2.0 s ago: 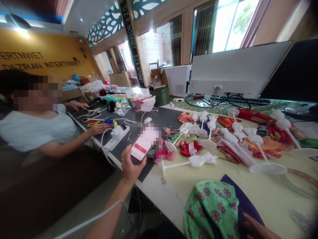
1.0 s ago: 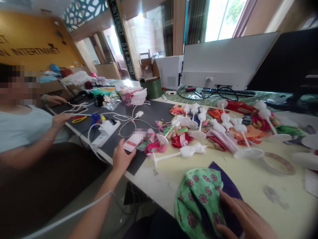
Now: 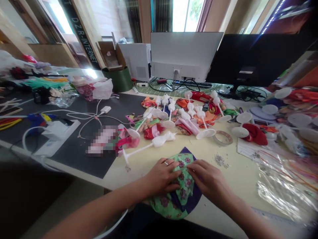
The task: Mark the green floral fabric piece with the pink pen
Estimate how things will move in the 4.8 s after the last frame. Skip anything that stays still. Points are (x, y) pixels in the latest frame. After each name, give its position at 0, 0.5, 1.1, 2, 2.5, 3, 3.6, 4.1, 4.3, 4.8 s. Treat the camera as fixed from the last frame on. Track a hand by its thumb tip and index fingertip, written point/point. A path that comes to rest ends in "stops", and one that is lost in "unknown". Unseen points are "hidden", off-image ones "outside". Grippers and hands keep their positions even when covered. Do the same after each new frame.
green floral and purple fabric piece: (179, 186) (178, 186) (177, 182) (204, 191) (194, 172) (192, 153) (156, 138) (197, 152) (183, 150) (173, 149)
left hand: (180, 188)/(182, 173) (178, 188)/(181, 174) (168, 162)/(165, 160) (194, 164)/(191, 167) (194, 142)/(191, 144) (188, 92)/(188, 99) (83, 47)/(95, 71) (143, 157)/(133, 136) (155, 167)/(149, 149) (153, 174)/(155, 162)
right hand: (189, 170)/(184, 170) (183, 164)/(183, 168) (213, 162)/(216, 166) (208, 173)/(206, 179) (215, 158)/(212, 160) (221, 156)/(220, 161) (219, 153)/(220, 159) (243, 101)/(244, 108) (195, 95)/(198, 99) (187, 162)/(186, 166)

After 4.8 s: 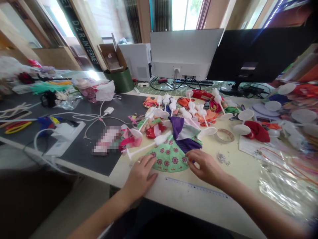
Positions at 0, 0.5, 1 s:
green floral and purple fabric piece: (175, 147) (180, 152) (179, 154)
left hand: (156, 171)/(158, 160) (158, 162)/(161, 158) (159, 152)/(160, 154)
right hand: (188, 159)/(187, 163) (191, 180)/(191, 182) (190, 184)/(187, 187)

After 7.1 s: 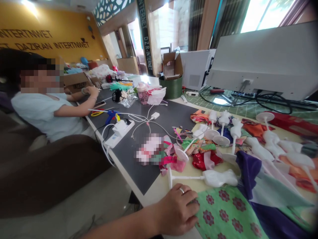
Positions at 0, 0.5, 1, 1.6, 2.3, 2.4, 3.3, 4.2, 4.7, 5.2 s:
white charging cable: (141, 121) (141, 121) (141, 121) (141, 121) (141, 121) (141, 121) (144, 123) (234, 180) (206, 221) (136, 120)
left hand: (199, 220)/(196, 209) (196, 221)/(197, 209) (197, 220)/(199, 210) (215, 218)/(214, 211) (192, 132)/(193, 134) (197, 133)/(197, 136) (188, 123)/(189, 122) (178, 152)/(180, 153) (207, 168)/(222, 165) (123, 130)/(125, 131)

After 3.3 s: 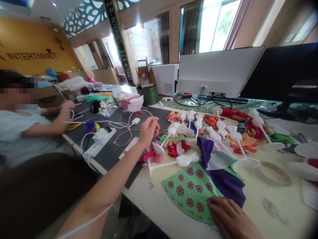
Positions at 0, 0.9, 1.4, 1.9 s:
white charging cable: (124, 127) (195, 158) (180, 194) (118, 128)
left hand: (157, 121)/(158, 120) (152, 144)/(155, 145) (170, 149)/(180, 145) (103, 136)/(105, 136)
right hand: (216, 214)/(207, 205) (258, 157)/(247, 159) (174, 148)/(174, 156) (193, 166)/(188, 166)

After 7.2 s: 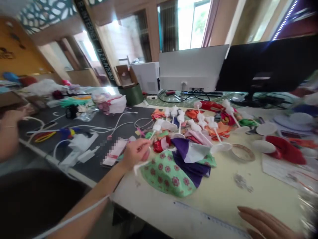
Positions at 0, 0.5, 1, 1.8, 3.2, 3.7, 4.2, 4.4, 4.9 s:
green floral and purple fabric piece: (176, 167) (176, 167) (184, 176) (191, 170) (193, 166) (187, 168) (194, 173) stops
pink pen: hidden hidden hidden (201, 180) hidden (203, 190) (217, 209) (207, 214) (216, 217)
left hand: (150, 145)/(152, 144) (130, 126)/(131, 127) (137, 131)/(141, 132) (188, 192)/(185, 189) (185, 200)/(189, 187) (175, 196)/(178, 185) (171, 195)/(176, 190) (174, 203)/(180, 201) (161, 201)/(171, 200)
right hand: (249, 233)/(239, 215) (171, 214)/(168, 201) (203, 213)/(197, 206) (198, 186)/(189, 177) unknown

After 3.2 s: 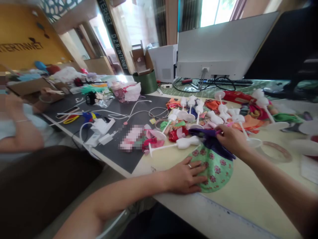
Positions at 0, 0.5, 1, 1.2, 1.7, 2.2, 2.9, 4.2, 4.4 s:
green floral and purple fabric piece: (213, 159) (207, 161) (217, 166) (217, 166) (217, 166) (217, 166) (203, 165) (206, 167) (206, 167)
pink pen: hidden (224, 185) (241, 206) (228, 208) (238, 213) (242, 215) (228, 161) (296, 184) (292, 183)
left hand: (202, 191)/(205, 180) (192, 186)/(194, 175) (187, 184)/(193, 181) (191, 192)/(197, 191) (176, 188)/(188, 189) (192, 191)/(202, 188) (212, 173)/(220, 157) (210, 182)/(215, 161) (209, 182)/(214, 162)

